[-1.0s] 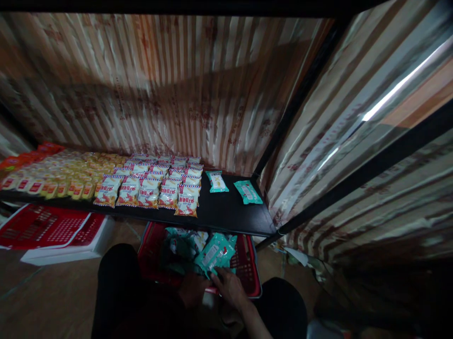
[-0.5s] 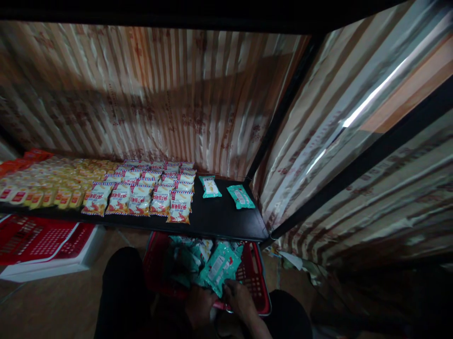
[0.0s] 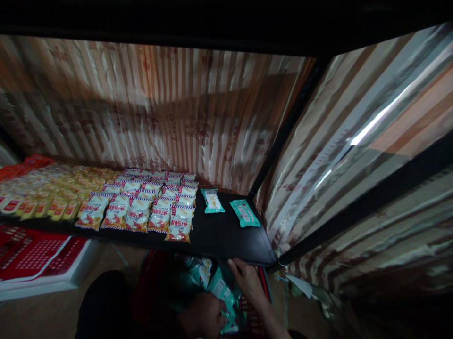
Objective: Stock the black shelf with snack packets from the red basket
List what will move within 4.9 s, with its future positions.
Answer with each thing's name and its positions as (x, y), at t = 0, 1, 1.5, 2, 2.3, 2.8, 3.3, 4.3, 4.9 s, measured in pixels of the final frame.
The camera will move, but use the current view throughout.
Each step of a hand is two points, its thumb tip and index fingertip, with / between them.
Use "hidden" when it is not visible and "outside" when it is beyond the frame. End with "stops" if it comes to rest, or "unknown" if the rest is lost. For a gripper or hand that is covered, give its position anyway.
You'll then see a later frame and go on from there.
teal and white snack packet: (212, 201) (214, 205) (221, 245) (218, 252) (216, 251) (215, 249) (215, 220) (210, 192) (206, 187)
right hand: (230, 261)/(229, 272) (217, 209)/(220, 206) (225, 253)/(228, 244) (227, 245)/(220, 246) (223, 244)/(215, 248) (217, 259)/(214, 256) (216, 227)/(215, 229) (212, 200)/(212, 201) (209, 193)/(209, 196)

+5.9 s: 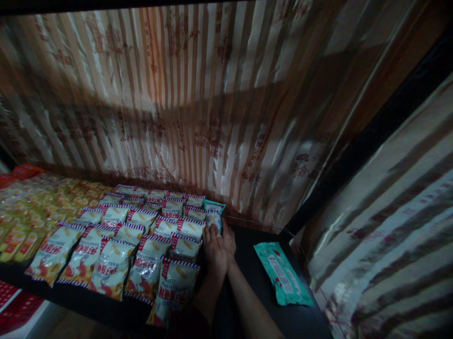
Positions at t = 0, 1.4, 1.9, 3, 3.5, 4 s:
left hand: (218, 236)/(215, 225) outside outside outside outside outside
right hand: (216, 229)/(220, 220) outside/(226, 332) outside outside outside unknown

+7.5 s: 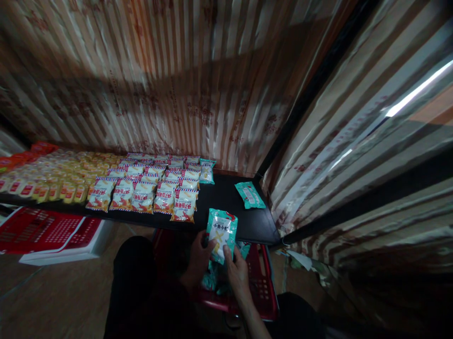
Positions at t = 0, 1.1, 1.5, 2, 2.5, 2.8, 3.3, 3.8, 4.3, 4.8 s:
teal snack packet with red logo: (221, 234) (216, 199) (214, 190) (211, 182) (209, 179) (209, 178) (209, 178) (217, 175) (229, 168) (225, 167)
left hand: (217, 239)/(210, 232) (212, 219)/(208, 205) (212, 215)/(212, 202) (211, 206)/(212, 194) (210, 201)/(210, 191) (210, 201)/(210, 191) (211, 202)/(211, 191) (218, 201)/(219, 190) (230, 190)/(230, 181) (228, 187)/(228, 179)
right hand: (226, 246)/(222, 244) (222, 211)/(220, 212) (221, 201)/(218, 203) (218, 192)/(216, 193) (216, 188)/(214, 190) (216, 188)/(214, 189) (216, 187)/(214, 187) (224, 185)/(222, 186) (236, 178)/(236, 178) (232, 177)/(229, 177)

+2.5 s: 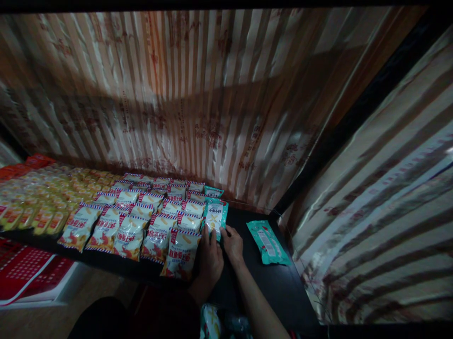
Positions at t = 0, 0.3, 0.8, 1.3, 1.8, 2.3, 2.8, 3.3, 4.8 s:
teal snack packet with red logo: (214, 218) (214, 218) (214, 217) (224, 214) (239, 205) (234, 203) (230, 202) (230, 204) (230, 210)
teal snack packet with red logo: (268, 242) (268, 242) (268, 242) (268, 242) (268, 242) (268, 242) (268, 242) (268, 242) (246, 303)
left hand: (213, 246)/(214, 230) (213, 246)/(214, 231) (214, 247)/(215, 230) (224, 246)/(225, 230) (240, 232)/(239, 219) (236, 226)/(236, 215) (234, 229)/(234, 217) (233, 230)/(234, 219) (232, 326)/(238, 304)
right hand: (222, 228)/(219, 228) (221, 227)/(219, 226) (222, 225)/(219, 224) (232, 225)/(228, 224) (247, 215)/(245, 214) (241, 212)/(237, 211) (238, 212)/(239, 204) (246, 216)/(244, 210) (246, 313)/(248, 295)

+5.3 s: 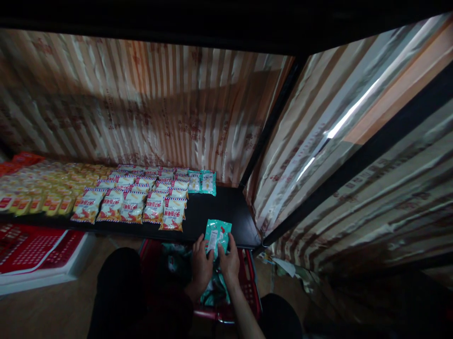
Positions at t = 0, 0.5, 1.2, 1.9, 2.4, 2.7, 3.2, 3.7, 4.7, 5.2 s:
teal snack packet with red logo: (217, 238) (211, 244) (207, 248) (218, 239) (219, 248) (220, 251) (222, 239) (226, 220) (231, 193) (228, 188)
left hand: (209, 250)/(209, 242) (211, 248)/(210, 246) (203, 244)/(206, 247) (216, 250)/(219, 242) (215, 244)/(213, 246) (213, 247)/(213, 251) (214, 235)/(215, 241) (219, 217)/(219, 220) (225, 203)/(224, 196) (222, 200)/(221, 194)
right hand: (222, 244)/(230, 234) (221, 246)/(227, 237) (221, 245)/(220, 238) (222, 248)/(220, 241) (229, 248)/(221, 251) (230, 251)/(222, 256) (230, 243)/(224, 249) (234, 225)/(230, 227) (237, 200)/(236, 200) (235, 193)/(234, 193)

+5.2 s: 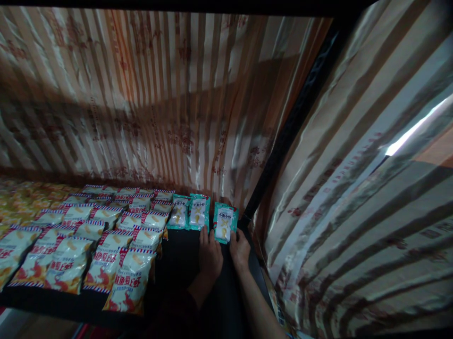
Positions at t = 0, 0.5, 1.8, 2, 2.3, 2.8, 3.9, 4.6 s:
teal snack packet with red logo: (224, 222) (222, 217) (220, 216) stops
left hand: (215, 242)/(214, 230) (213, 237)/(213, 227) (213, 239)/(214, 228) (213, 245)/(215, 234) (217, 276)/(218, 264) outside/(213, 336) outside outside
right hand: (234, 231)/(233, 228) (230, 223)/(231, 221) (230, 226)/(234, 222) (229, 238)/(234, 232) (224, 268)/(222, 258) outside/(202, 335) outside outside

